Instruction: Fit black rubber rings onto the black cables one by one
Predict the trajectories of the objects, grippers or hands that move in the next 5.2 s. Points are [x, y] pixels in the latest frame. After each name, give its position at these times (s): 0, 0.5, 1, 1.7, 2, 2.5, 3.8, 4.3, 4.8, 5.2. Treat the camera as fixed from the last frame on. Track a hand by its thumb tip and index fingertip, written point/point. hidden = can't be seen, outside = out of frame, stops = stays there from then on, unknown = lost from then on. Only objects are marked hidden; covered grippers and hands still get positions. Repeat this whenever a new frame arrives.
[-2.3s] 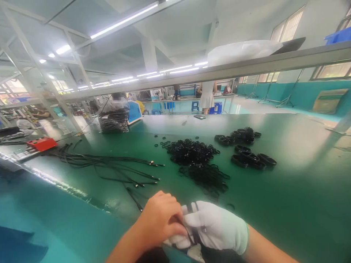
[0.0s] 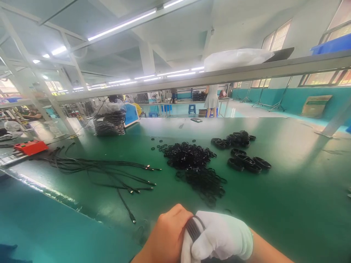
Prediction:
black cable: [194, 232] [183, 223] [188, 217] [183, 221] [185, 221] [219, 179] [205, 196] [197, 199] [190, 210] [192, 199]
black rubber ring: hidden hidden hidden hidden hidden hidden hidden [183, 213] [197, 227] [196, 215]
left hand: [188, 224]/[197, 229] [174, 213]/[186, 222] [175, 211]/[180, 196] [177, 216]/[181, 207] [173, 211]/[182, 208] [174, 193]/[176, 194] unknown
right hand: [197, 256]/outside [190, 242]/[171, 209] [184, 230]/[169, 223] [177, 240]/[169, 234] [179, 234]/[171, 233] [214, 171]/[200, 169] [201, 220]/[196, 210] [192, 212]/[187, 184] unknown

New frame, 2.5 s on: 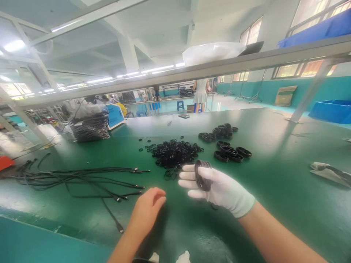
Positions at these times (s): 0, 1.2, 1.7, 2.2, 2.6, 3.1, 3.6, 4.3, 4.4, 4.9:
black cable: [203, 176] [190, 196] [184, 199] [178, 211] [179, 200] [186, 202] [171, 209] [172, 203] [169, 204] [169, 206]
black rubber ring: hidden hidden [171, 216] [185, 227] [184, 215] [181, 205] [174, 203] [165, 201] hidden hidden
right hand: [197, 169]/[185, 168] [186, 222]/[182, 212] [179, 214]/[174, 184] unknown

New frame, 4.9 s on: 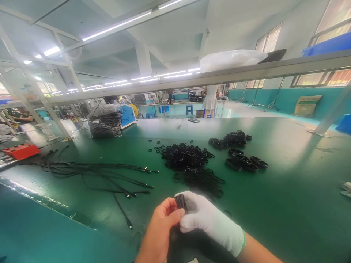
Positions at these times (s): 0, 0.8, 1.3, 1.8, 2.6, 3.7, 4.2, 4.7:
left hand: [185, 209]/[185, 205] [170, 207]/[180, 202] [170, 200]/[182, 195] [172, 200]/[181, 195] [169, 186]/[171, 184] [121, 198]/[122, 202] [130, 183]/[129, 178] [130, 176]/[134, 179]
right hand: [183, 228]/[179, 209] [181, 233]/[173, 215] [179, 226]/[173, 208] [184, 225]/[174, 208] [184, 219]/[181, 201] unknown

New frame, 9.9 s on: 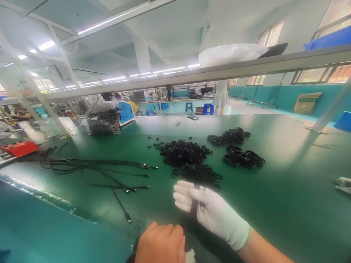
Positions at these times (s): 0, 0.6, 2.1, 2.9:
black cable: [195, 203] [188, 240] [190, 231] [182, 216]
left hand: [174, 235]/[177, 247] [180, 229]/[176, 227] [187, 228]/[194, 227] [172, 214]/[186, 205]
right hand: [189, 191]/[180, 185] [183, 242]/[168, 249] outside [179, 237]/[165, 212]

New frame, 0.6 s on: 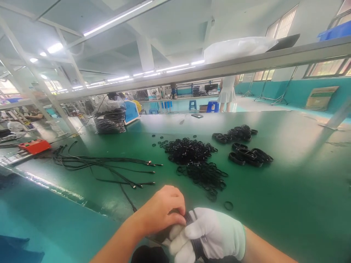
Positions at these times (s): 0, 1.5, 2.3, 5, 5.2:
black cable: [195, 232] [197, 224] [188, 210] [199, 194] [197, 192]
left hand: [187, 223]/[183, 220] [193, 221]/[200, 221] [179, 208]/[192, 200] unknown
right hand: [190, 234]/[175, 240] [200, 254]/[189, 256] [186, 229]/[172, 206] [193, 217]/[190, 205] [190, 209]/[186, 197]

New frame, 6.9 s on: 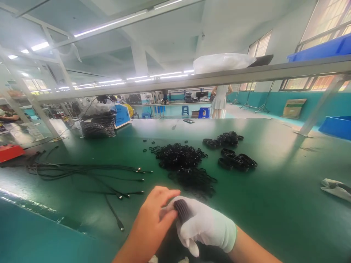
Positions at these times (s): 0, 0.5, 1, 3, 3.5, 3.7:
black cable: [183, 212] [180, 220] [174, 214] [231, 153] hidden hidden
right hand: [185, 240]/[169, 219] [184, 212]/[166, 216] [178, 196]/[162, 219] [232, 152]/[235, 152] unknown

